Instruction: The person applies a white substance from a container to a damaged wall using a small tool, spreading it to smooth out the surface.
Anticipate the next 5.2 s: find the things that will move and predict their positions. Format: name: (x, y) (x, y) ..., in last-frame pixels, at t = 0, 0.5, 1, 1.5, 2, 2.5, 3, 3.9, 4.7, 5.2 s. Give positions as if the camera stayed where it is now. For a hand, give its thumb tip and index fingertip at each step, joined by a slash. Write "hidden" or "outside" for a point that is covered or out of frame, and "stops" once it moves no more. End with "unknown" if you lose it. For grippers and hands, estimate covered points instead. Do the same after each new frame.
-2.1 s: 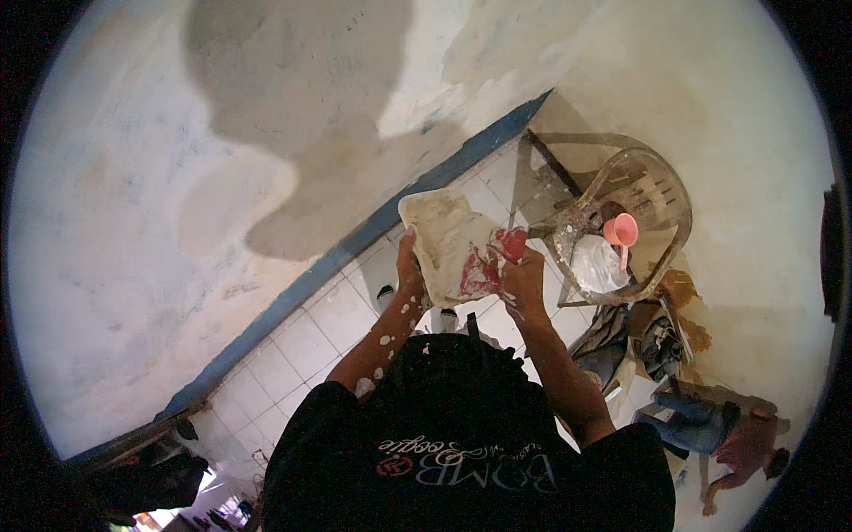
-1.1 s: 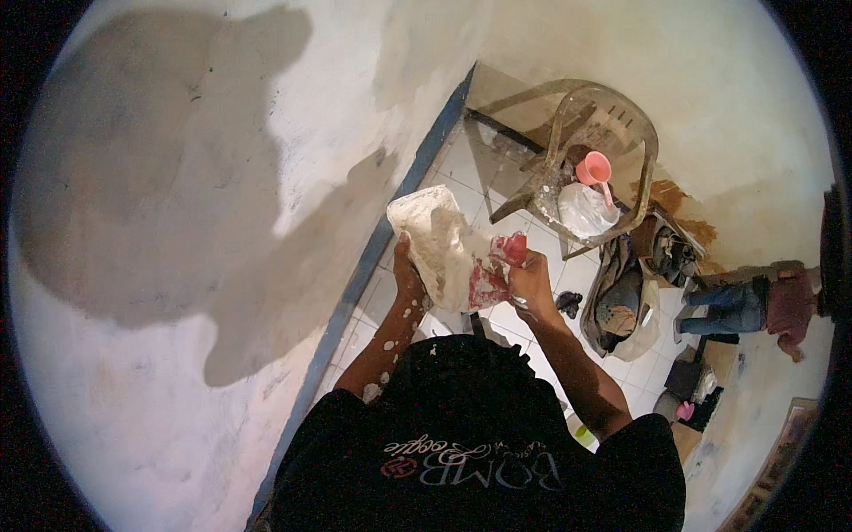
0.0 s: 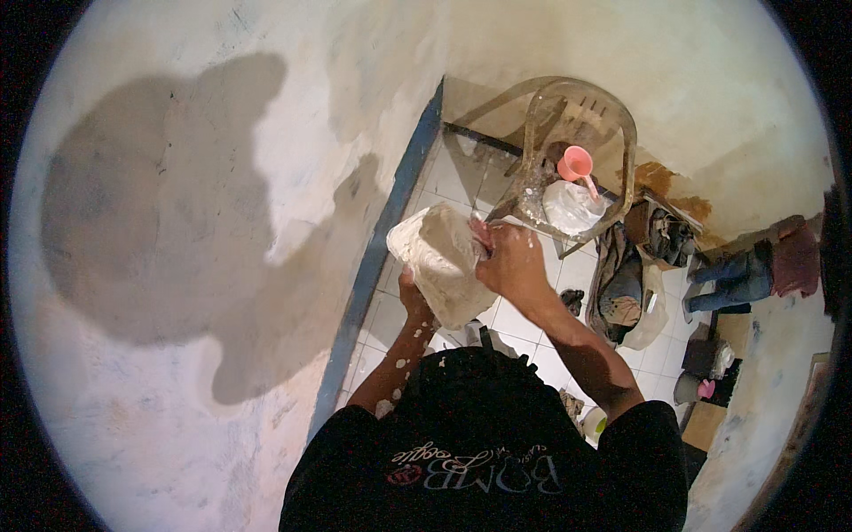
rectangular white putty tub: (441, 265) (450, 268) (460, 277) (462, 275) (475, 274) (472, 275) (471, 277) (473, 263) (483, 270) (468, 257)
red putty scraper: (477, 239) (475, 267) (507, 257) (525, 286) (549, 269) (594, 246) (532, 259) (525, 221) (500, 234) (517, 231)
left hand: (406, 264)/(427, 245) (431, 280)/(451, 250) (421, 279)/(444, 253) (421, 261)/(454, 239) (425, 258)/(458, 236) (418, 263)/(450, 234) (429, 261)/(464, 236) (439, 249)/(460, 236) (456, 250)/(476, 236) (435, 253)/(458, 230)
right hand: (488, 250)/(483, 235) (485, 284)/(487, 275) (510, 267)/(509, 255) (551, 305)/(522, 299) (579, 297)/(549, 285) (608, 282)/(599, 258) (552, 251)/(544, 243) (550, 245)/(530, 204) (516, 250)/(504, 222) (537, 266)/(529, 239)

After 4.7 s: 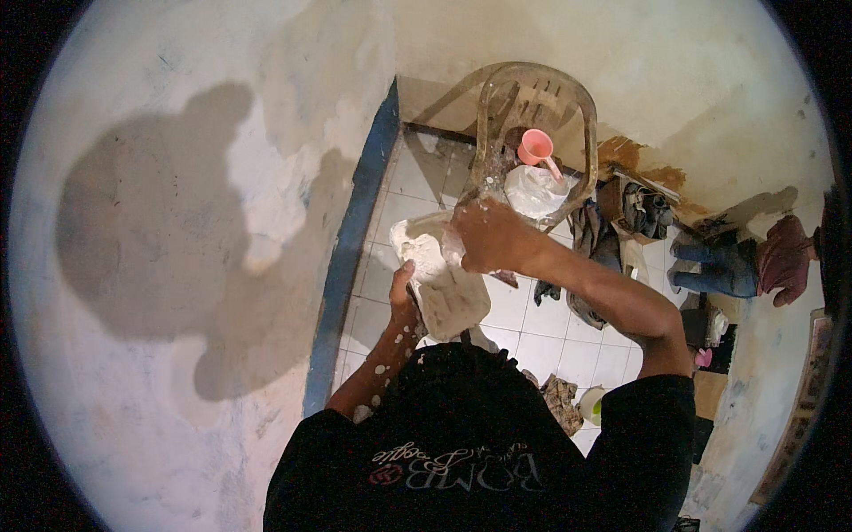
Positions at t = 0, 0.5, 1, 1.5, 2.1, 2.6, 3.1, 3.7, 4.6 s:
rectangular white putty tub: (442, 279) (425, 267) (424, 261) (424, 262) (435, 273) (437, 275) (438, 274) (434, 267) (445, 282)
red putty scraper: (455, 239) (470, 235) (444, 246) (437, 262) (462, 264) (460, 261) (466, 258) (438, 263) (466, 276)
left hand: (410, 262)/(431, 244) (389, 267)/(412, 239) (406, 274)/(424, 243) (396, 271)/(422, 247) (398, 271)/(423, 242) (400, 268)/(428, 241) (400, 263)/(427, 239) (401, 262)/(427, 241) (413, 264)/(435, 250)
right hand: (475, 255)/(459, 225) (496, 270)/(485, 241) (459, 265)/(454, 245) (447, 278)/(441, 259) (480, 277)/(475, 260) (474, 278)/(465, 252) (477, 275)/(474, 257) (449, 281)/(444, 260) (470, 266)/(467, 261)

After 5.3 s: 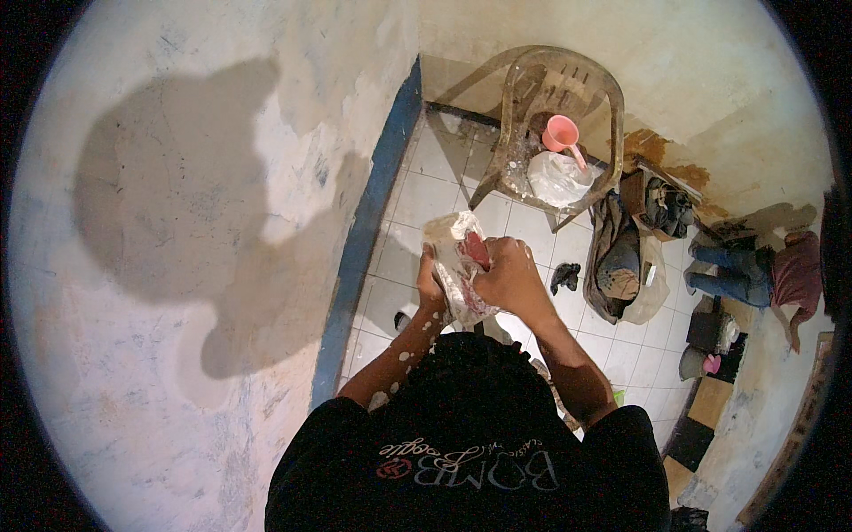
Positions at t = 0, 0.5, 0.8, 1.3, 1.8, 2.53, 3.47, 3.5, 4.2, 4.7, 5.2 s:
rectangular white putty tub: (455, 266) (460, 268) (466, 274) (418, 283) (313, 328) (317, 337) (316, 346) (315, 346) (319, 346) (323, 348) (323, 355)
red putty scraper: (470, 266) (498, 267) (508, 242) (483, 220) (331, 170) (330, 211) (349, 193) (346, 191) (360, 176) (354, 182) (335, 219)
left hand: (424, 246)/(452, 232) (422, 247)/(450, 235) (423, 250)/(445, 233) (377, 276)/(404, 251) (289, 313)/(313, 297) (293, 324)/(325, 313) (290, 330)/(320, 320) (289, 331)/(320, 321) (296, 329)/(325, 326) (297, 335)/(328, 325) (302, 340)/(331, 335)
right hand: (482, 271)/(485, 263) (499, 253)/(493, 252) (524, 231)/(512, 222) (498, 216)/(489, 208) (338, 188)/(340, 173) (329, 204)/(330, 202) (355, 184)/(357, 192) (352, 183)/(354, 191) (351, 191)/(355, 181) (356, 199)/(354, 184) (341, 229)/(334, 211)

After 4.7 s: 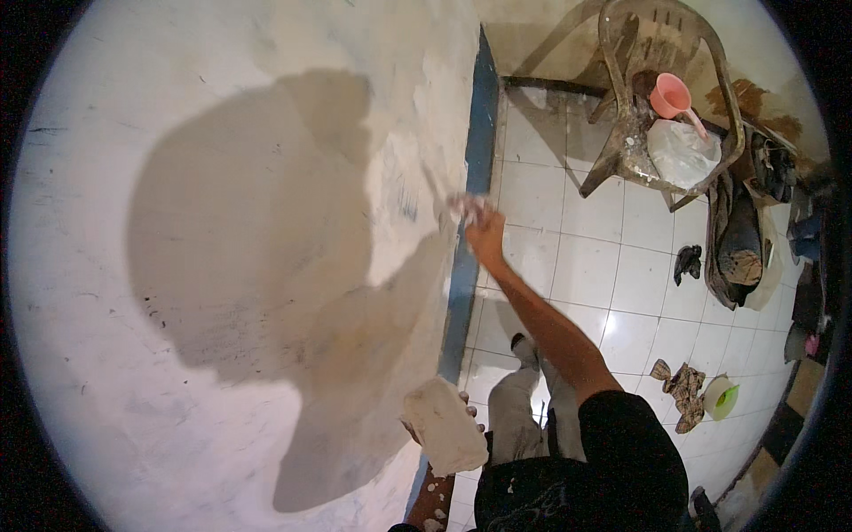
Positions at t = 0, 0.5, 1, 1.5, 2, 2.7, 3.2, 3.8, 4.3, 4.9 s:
rectangular white putty tub: (445, 424) (444, 426) (444, 430) (448, 435) (448, 440) (451, 439) (460, 448) (467, 443) (469, 444) (459, 448)
red putty scraper: (458, 202) (440, 256) (434, 263) (417, 285) (431, 205) (406, 277) (418, 198) (423, 234) (435, 187) (434, 202)
left hand: (410, 414)/(449, 394) (416, 413)/(452, 399) (408, 421)/(448, 403) (424, 421)/(458, 413) (426, 427)/(454, 417) (419, 432)/(452, 412) (425, 445)/(459, 419) (429, 445)/(469, 421) (434, 441)/(468, 420) (422, 446)/(459, 422)
right hand: (465, 226)/(458, 206) (450, 268)/(437, 246) (443, 277)/(433, 256) (425, 297)/(415, 275) (438, 224)/(433, 199) (415, 297)/(412, 277) (436, 223)/(430, 197) (427, 269)/(425, 250) (446, 224)/(439, 198) (445, 235)/(437, 207)

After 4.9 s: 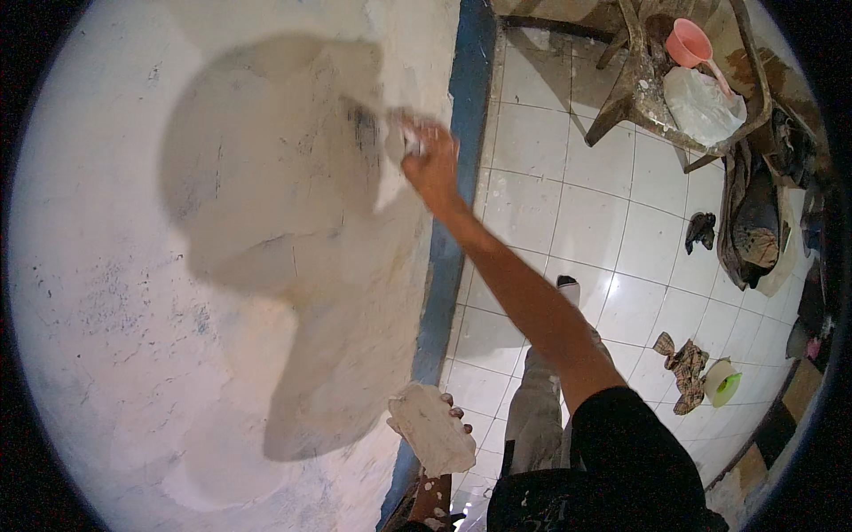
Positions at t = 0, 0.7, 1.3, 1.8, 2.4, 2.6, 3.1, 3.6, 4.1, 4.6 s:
red putty scraper: (397, 125) (412, 172) (405, 109) (388, 269) (384, 220) (368, 101) (398, 212) (418, 237) (398, 194) (366, 150)
right hand: (412, 166)/(401, 130) (419, 202)/(407, 171) (413, 150)/(405, 110) (401, 271)/(385, 256) (392, 240)/(379, 218) (393, 143)/(382, 113) (404, 235)/(394, 210) (429, 251)/(422, 228) (416, 216)/(401, 195) (388, 193)/(381, 167)

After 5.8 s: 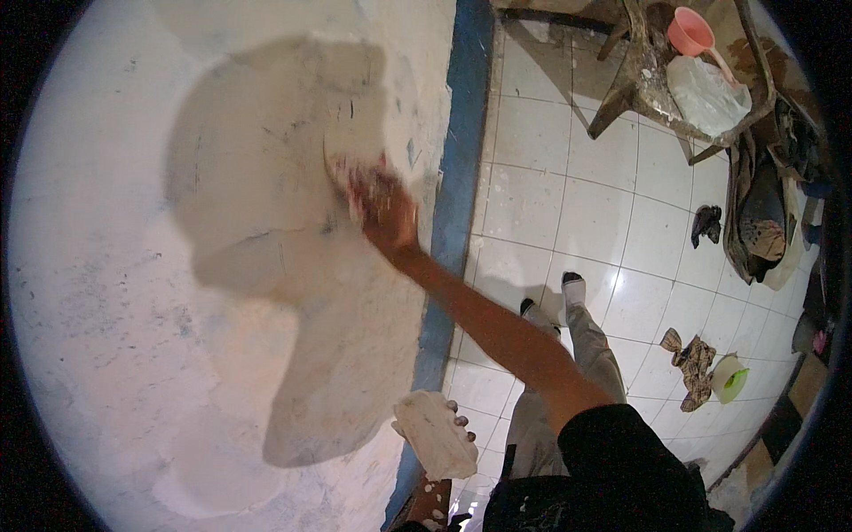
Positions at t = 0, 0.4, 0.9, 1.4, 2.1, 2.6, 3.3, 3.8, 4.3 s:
red putty scraper: (354, 176) (381, 120) (403, 243) (416, 238) (408, 166) (392, 203) (393, 257) (399, 263) (402, 214)
right hand: (377, 214)/(368, 185) (400, 165)/(391, 135) (418, 257)/(401, 237) (422, 260)/(416, 233) (418, 199)/(406, 176) (410, 224)/(390, 199) (419, 265)/(401, 251) (417, 272)/(406, 257) (418, 232)/(410, 212)

